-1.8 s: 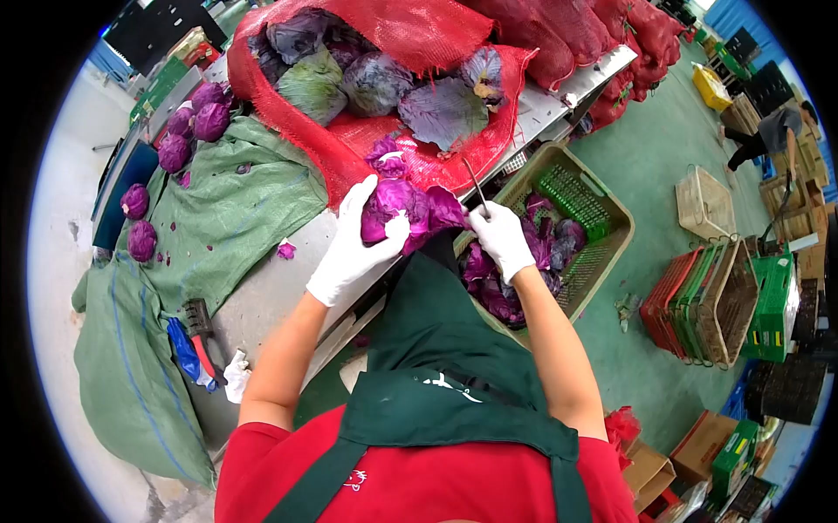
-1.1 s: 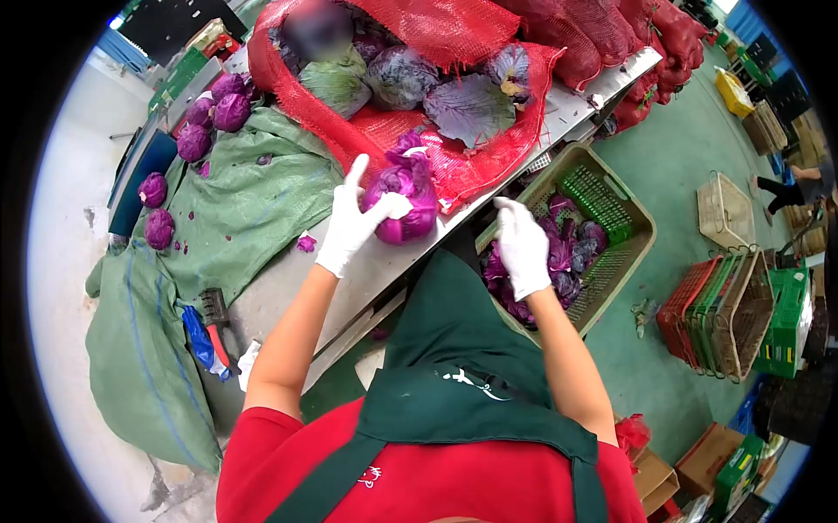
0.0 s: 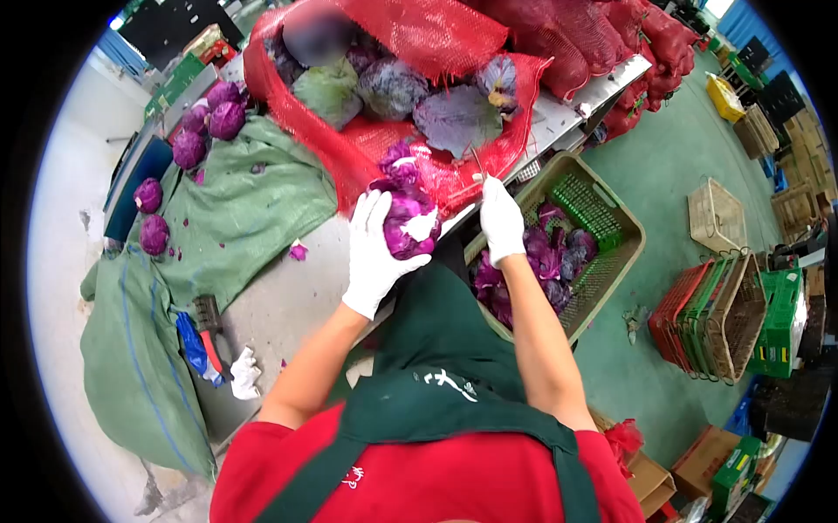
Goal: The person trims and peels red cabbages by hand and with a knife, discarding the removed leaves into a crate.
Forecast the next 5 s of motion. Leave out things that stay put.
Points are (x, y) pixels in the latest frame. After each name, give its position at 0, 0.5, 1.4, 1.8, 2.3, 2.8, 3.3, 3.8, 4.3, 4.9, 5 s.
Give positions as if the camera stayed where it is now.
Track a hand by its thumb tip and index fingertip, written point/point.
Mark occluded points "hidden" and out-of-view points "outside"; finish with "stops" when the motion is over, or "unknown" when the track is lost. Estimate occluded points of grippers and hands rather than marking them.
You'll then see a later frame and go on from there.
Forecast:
small red cabbage: (407, 225) (395, 216) (403, 234) (403, 233) (375, 226) (400, 220) (400, 232) stops
curved knife: (482, 174) (413, 203) (414, 204) (414, 205) (499, 216) (484, 218) (468, 220) (451, 223) (447, 223) hidden hidden
left hand: (426, 255)/(384, 191) (417, 245)/(366, 185) (406, 241)/(386, 188) (419, 262)/(392, 197) (378, 230)/(347, 195) (412, 229)/(380, 189) (418, 252)/(383, 199) (422, 259)/(378, 189) (417, 276)/(392, 202) (407, 273)/(411, 213) (397, 272)/(405, 220)
right hand: (484, 180)/(473, 171) (422, 213)/(424, 186) (531, 214)/(528, 208) (399, 233)/(427, 185) (489, 231)/(511, 204) (436, 212)/(437, 193) (425, 240)/(438, 209) (452, 215)/(465, 207) (422, 233)/(437, 210) (476, 210)/(483, 217) (491, 217)/(496, 222)

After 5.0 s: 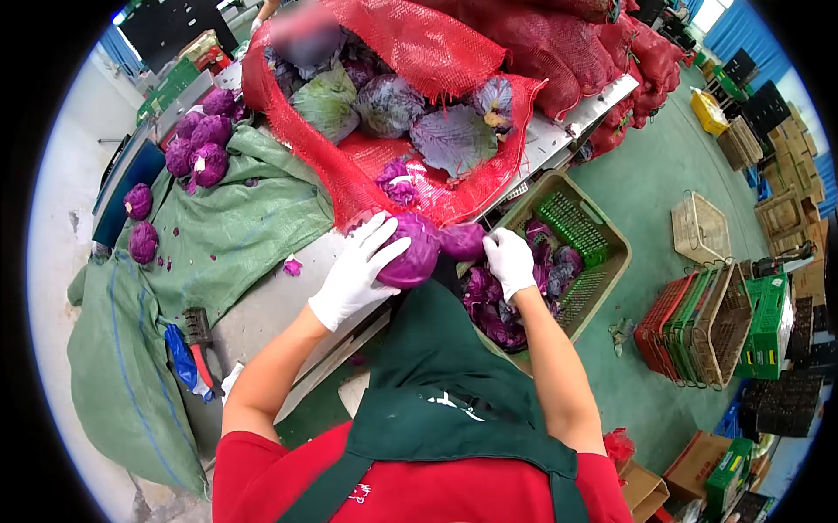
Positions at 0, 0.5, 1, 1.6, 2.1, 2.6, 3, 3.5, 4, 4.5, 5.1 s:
small red cabbage: (406, 250) (421, 248) (386, 228) (380, 246) (362, 251) (363, 260) (372, 266) (373, 270) (378, 270) (342, 271) (179, 233)
curved knife: hidden hidden (446, 223) (431, 227) (428, 234) (423, 244) (443, 222) (410, 246) (397, 265) (486, 221) (512, 244)
purple cabbage leaf: hidden hidden hidden (410, 259) (459, 247) hidden hidden hidden hidden hidden hidden
left hand: (395, 288)/(406, 237) (430, 275)/(410, 242) (387, 239)/(354, 190) (382, 243)/(340, 218) (320, 234)/(358, 226) (380, 265)/(387, 238) (367, 266)/(391, 240) (423, 301)/(410, 256) (405, 290)/(405, 252) (335, 262)/(374, 246) (183, 228)/(193, 223)
right hand: (486, 234)/(490, 240) (448, 231)/(446, 221) (439, 243)/(438, 232) (413, 246)/(414, 240) (479, 242)/(483, 242) (417, 262)/(430, 235) (433, 255)/(426, 242) (408, 281)/(411, 242) (414, 277)/(405, 251) (472, 244)/(473, 234) (514, 278)/(510, 266)

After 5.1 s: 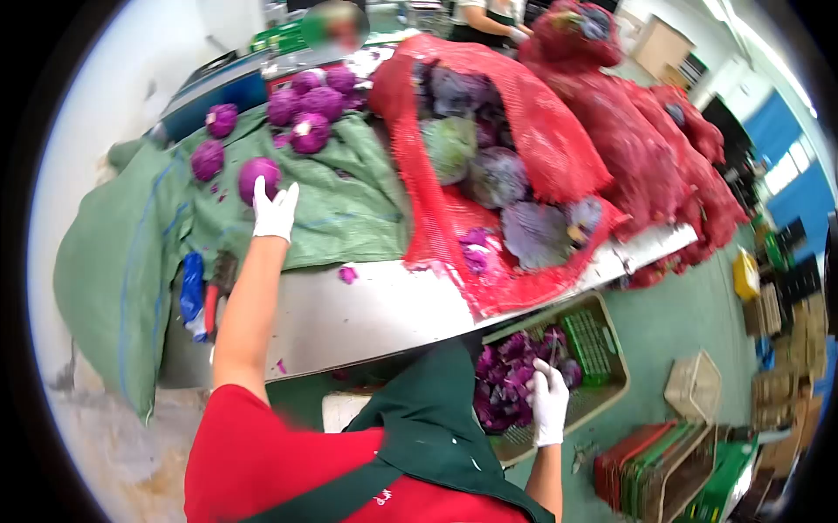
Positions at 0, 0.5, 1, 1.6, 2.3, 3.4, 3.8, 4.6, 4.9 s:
small red cabbage: (259, 180) (246, 129) stops
large red cabbage: (446, 149) (453, 152) (464, 209) (460, 217) (494, 288) (497, 305) (484, 302) (494, 304) (496, 301)
curved knife: (549, 346) (554, 363) (538, 279) (501, 215) (540, 326) (518, 264) (518, 287) (517, 326) (513, 326)
grey-blue outer cabbage leaf: hidden hidden hidden hidden hidden hidden (576, 281) (562, 373) (562, 373)
left hand: (264, 177)/(271, 178) (459, 132)/(438, 117) (445, 215)/(430, 193) (459, 217)/(447, 194) (488, 293)/(487, 239) (513, 298)/(505, 252) (483, 327)/(476, 256) (486, 324)/(489, 257) (493, 328)/(488, 261)
right hand: (536, 374)/(536, 363) (538, 376)/(538, 361) (511, 286)/(534, 260) (473, 228)/(492, 203) (548, 334)/(551, 322) (502, 306)/(519, 278) (567, 304)/(566, 304) (514, 335)/(522, 333) (510, 330)/(516, 327)

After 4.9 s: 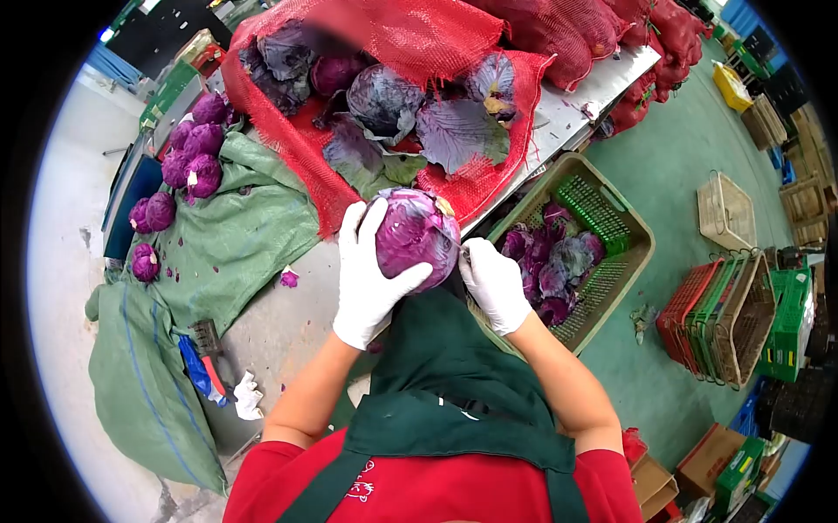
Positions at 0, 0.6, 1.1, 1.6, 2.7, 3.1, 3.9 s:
large red cabbage: (415, 238) (426, 226) (437, 229) (376, 251) (382, 227) (382, 227) (367, 238)
curved knife: (462, 250) (476, 226) (483, 223) (444, 225) (435, 255) (458, 189) (513, 224)
purple cabbage leaf: hidden hidden hidden hidden hidden (437, 200) (493, 237)
left hand: (427, 270)/(378, 202) (446, 248)/(406, 184) (452, 248)/(419, 180) (355, 241)/(341, 206) (353, 198)/(347, 180) (350, 203)/(339, 189) (326, 220)/(324, 201)
right hand: (460, 255)/(465, 249) (487, 250)/(495, 243) (478, 239)/(483, 238) (430, 252)/(431, 238) (458, 281)/(455, 264) (465, 215)/(461, 195) (515, 232)/(520, 225)

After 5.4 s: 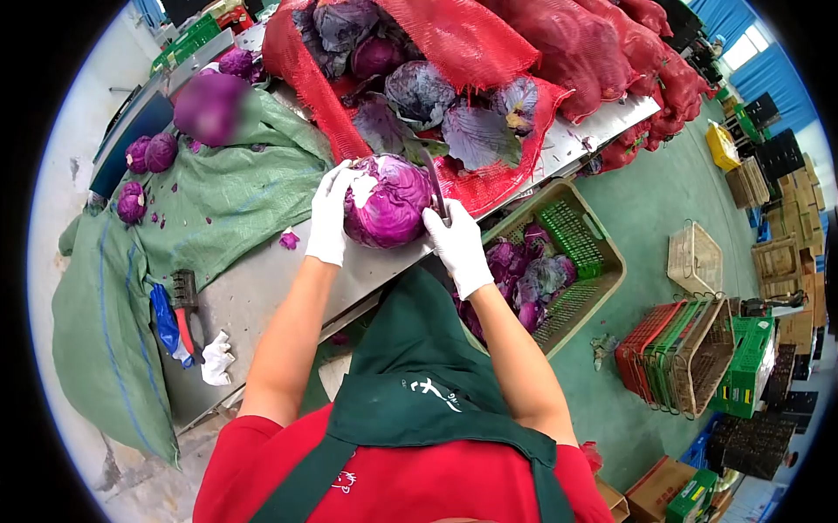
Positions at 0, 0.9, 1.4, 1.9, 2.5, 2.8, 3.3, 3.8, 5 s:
large red cabbage: (386, 200) (391, 212) (394, 202) (388, 204) (396, 207) (396, 206) (410, 223) (410, 222) (388, 229)
curved knife: (436, 191) (445, 199) (457, 219) (441, 221) (421, 194) (433, 199) (450, 207) (467, 207) hidden
left hand: (350, 171)/(354, 162) (349, 188)/(351, 180) (377, 167)/(379, 157) (386, 166)/(395, 157) (391, 167)/(395, 156) (381, 172)/(386, 160) (392, 208)/(374, 185) (395, 207)/(375, 186) (362, 207)/(363, 180)
right hand: (424, 210)/(431, 203) (437, 222)/(440, 198) (465, 240)/(460, 244) (452, 242)/(453, 251) (430, 215)/(440, 181) (476, 200)/(471, 196) (456, 239)/(451, 233) (460, 219)/(461, 221) (532, 241)/(532, 240)

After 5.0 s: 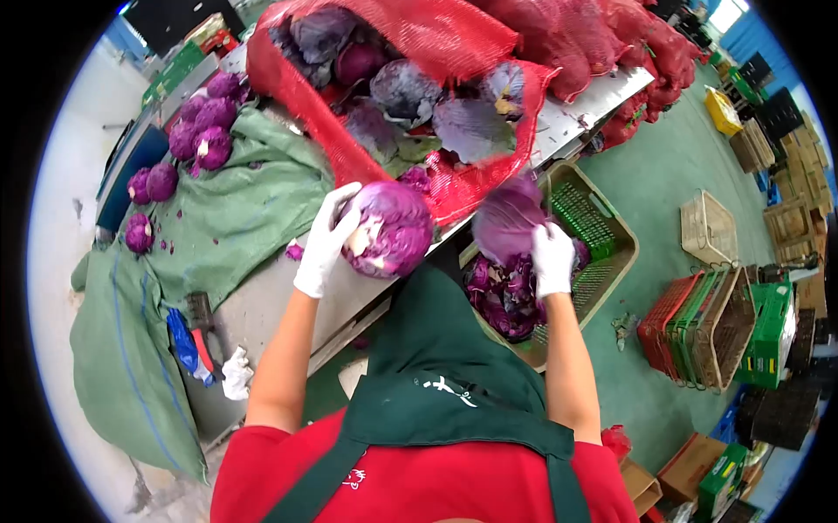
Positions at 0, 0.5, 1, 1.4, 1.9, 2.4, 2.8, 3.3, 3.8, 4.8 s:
large red cabbage: (388, 230) (408, 208) (404, 204) (410, 206) (386, 218) (403, 226) (404, 227) (399, 230) (410, 230) (405, 222)
curved knife: hidden (463, 246) (486, 274) (437, 203) (509, 202) (441, 205) (437, 209) hidden hidden (441, 203)
left hand: (359, 211)/(357, 184) (399, 168)/(402, 155) (389, 166)/(394, 154) (385, 172)/(379, 156) (359, 200)/(344, 183) (401, 220)/(364, 191) (408, 224)/(366, 196) (382, 222)/(355, 192) (400, 202)/(394, 180) (392, 200)/(375, 173)
right hand: (536, 226)/(537, 225) (465, 268)/(466, 278) (485, 283)/(486, 285) (444, 213)/(447, 181) (513, 214)/(533, 188) (450, 232)/(452, 215) (446, 230)/(453, 206) (493, 218)/(499, 214) (432, 226)/(447, 187) (433, 223)/(453, 197)

